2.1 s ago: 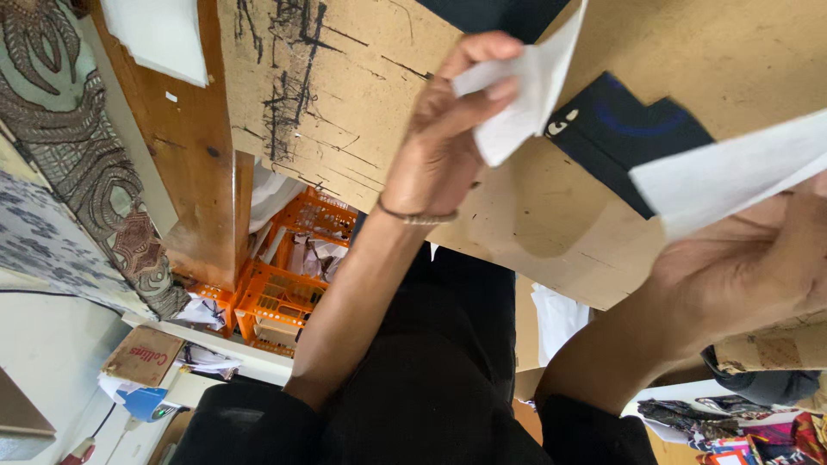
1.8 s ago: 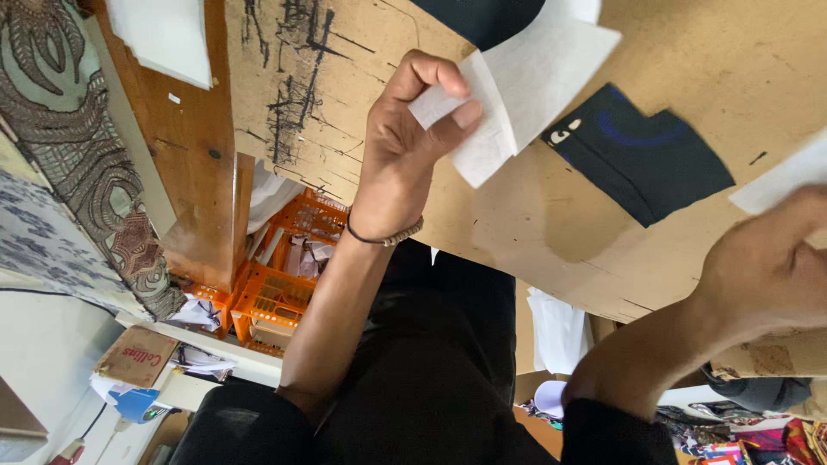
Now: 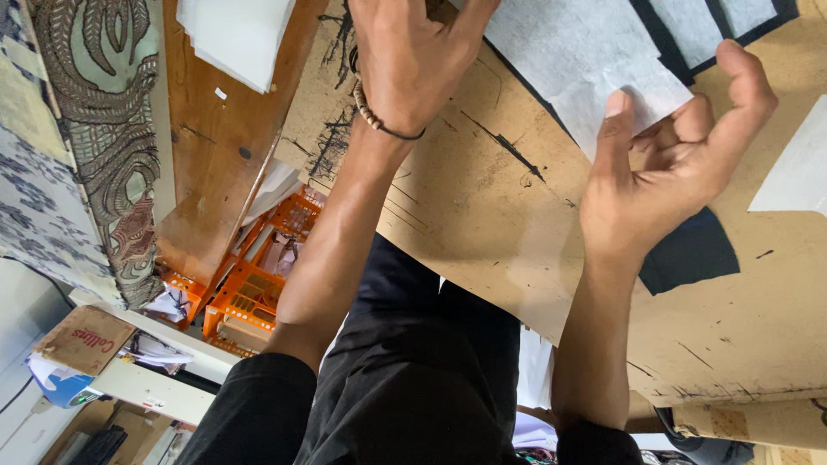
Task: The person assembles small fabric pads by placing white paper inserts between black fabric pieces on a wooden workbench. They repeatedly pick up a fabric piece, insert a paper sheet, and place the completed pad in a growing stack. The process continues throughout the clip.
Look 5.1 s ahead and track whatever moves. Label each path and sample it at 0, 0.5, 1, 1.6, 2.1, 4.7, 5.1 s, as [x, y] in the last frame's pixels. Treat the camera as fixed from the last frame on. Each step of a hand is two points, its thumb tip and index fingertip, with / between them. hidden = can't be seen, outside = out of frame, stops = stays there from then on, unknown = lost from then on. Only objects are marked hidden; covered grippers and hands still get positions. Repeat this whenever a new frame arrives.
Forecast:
creased white paper insert: [588, 62] [609, 69] [615, 60] [539, 102] [484, 102] [234, 138] [242, 108]
stack of white paper sheets: [236, 36] [236, 36] [236, 36] [236, 36] [236, 36] [236, 36] [222, 67]
right hand: [611, 111]/[712, 69] [636, 121]/[746, 72] [653, 134]/[755, 106] [602, 189]/[590, 178] [537, 199]/[512, 172] unknown

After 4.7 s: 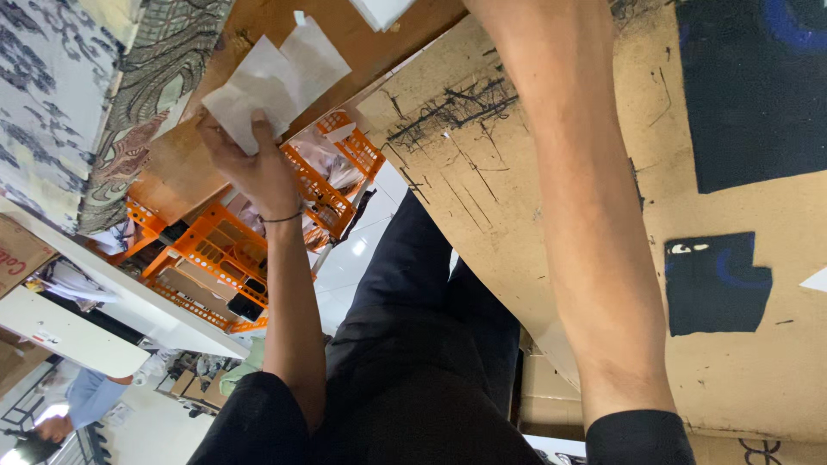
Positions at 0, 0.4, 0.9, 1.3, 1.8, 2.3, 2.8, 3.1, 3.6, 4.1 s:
creased white paper insert: [275, 80] [298, 51] hidden hidden hidden hidden hidden hidden hidden hidden
notched white paper insert: [817, 280] [817, 280] [817, 280] [817, 280] [817, 280] [729, 221] [630, 213] [622, 170] [685, 118] [711, 158]
stack of white paper sheets: [382, 10] [344, 24] [301, 39] [310, 31] outside stops
left hand: [256, 113]/[229, 102] [280, 82]/[246, 72] [287, 82]/[282, 56] [319, 56]/[258, 27] [304, 58]/[269, 41] [698, 317]/[717, 266] [629, 223]/[647, 209] [625, 174]/[631, 161] [651, 35]/[641, 29] [652, 27]/[615, 52]

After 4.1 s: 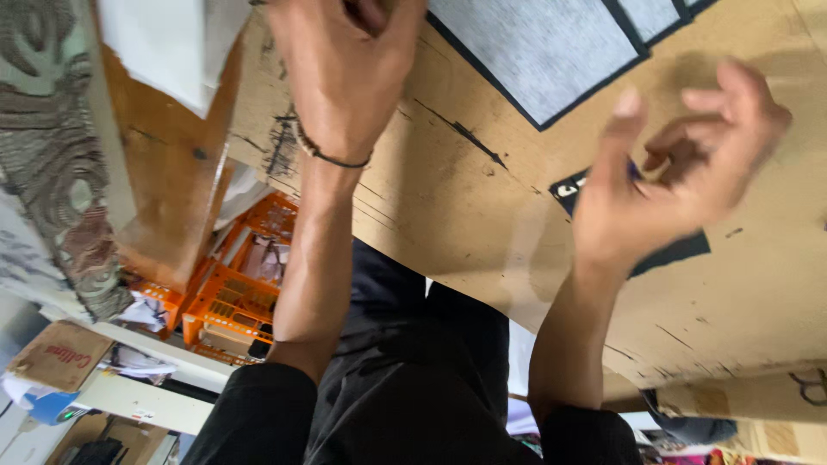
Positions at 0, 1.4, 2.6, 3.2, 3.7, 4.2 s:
black fabric piece with blue arc: [665, 248] [654, 216] [685, 307] [486, 124] [516, 42] [518, 32]
left hand: outside/[384, 9] [588, 218]/[589, 206] [646, 354]/[654, 254] [468, 115]/[507, 97] outside/[392, 4] outside
right hand: [641, 105]/[704, 87] [631, 238]/[630, 230] [665, 321]/[678, 325] [543, 166]/[562, 173] [583, 87]/[644, 52] [604, 77]/[653, 41]

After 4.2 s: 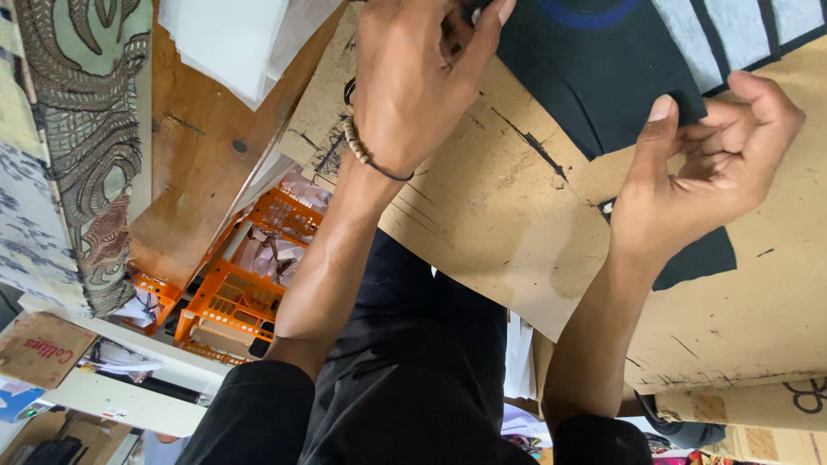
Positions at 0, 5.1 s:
black fabric piece with blue arc: [597, 67] [625, 51]
right hand: [660, 113]/[721, 88] [604, 119]/[579, 104]

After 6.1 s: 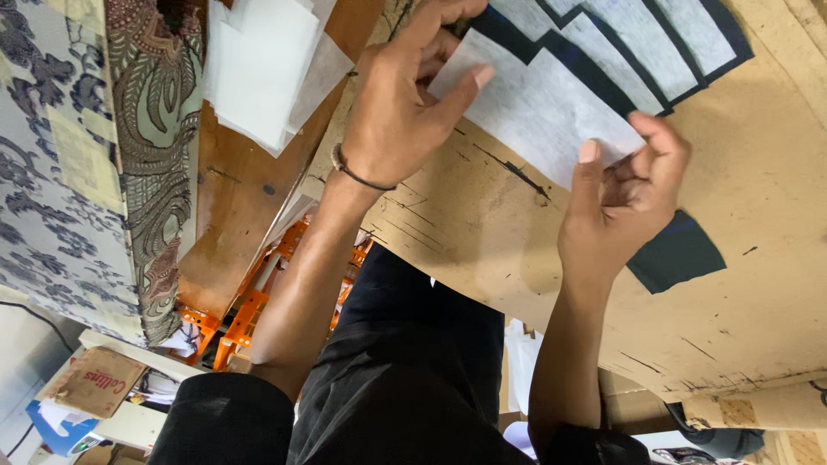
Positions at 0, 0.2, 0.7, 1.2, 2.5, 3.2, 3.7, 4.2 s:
notched white paper insert: [532, 106] [540, 104] [556, 109] stops
black fabric piece with blue arc: [676, 253] [676, 253] [676, 253] [662, 238] [705, 307] [574, 241] [517, 184] [548, 109]
left hand: [482, 72]/[477, 5] [482, 58]/outside [481, 51]/[451, 45] [510, 128]/[500, 103] [636, 281]/[644, 233] [539, 272]/[571, 256] [470, 158]/[462, 148] [456, 84]/[444, 53]
right hand: [587, 143]/[628, 133] [589, 149]/[659, 125] [614, 161]/[667, 152] [625, 250]/[645, 241] [722, 326]/[733, 311] [595, 271]/[622, 229] [552, 219]/[570, 205] [587, 148]/[626, 125]

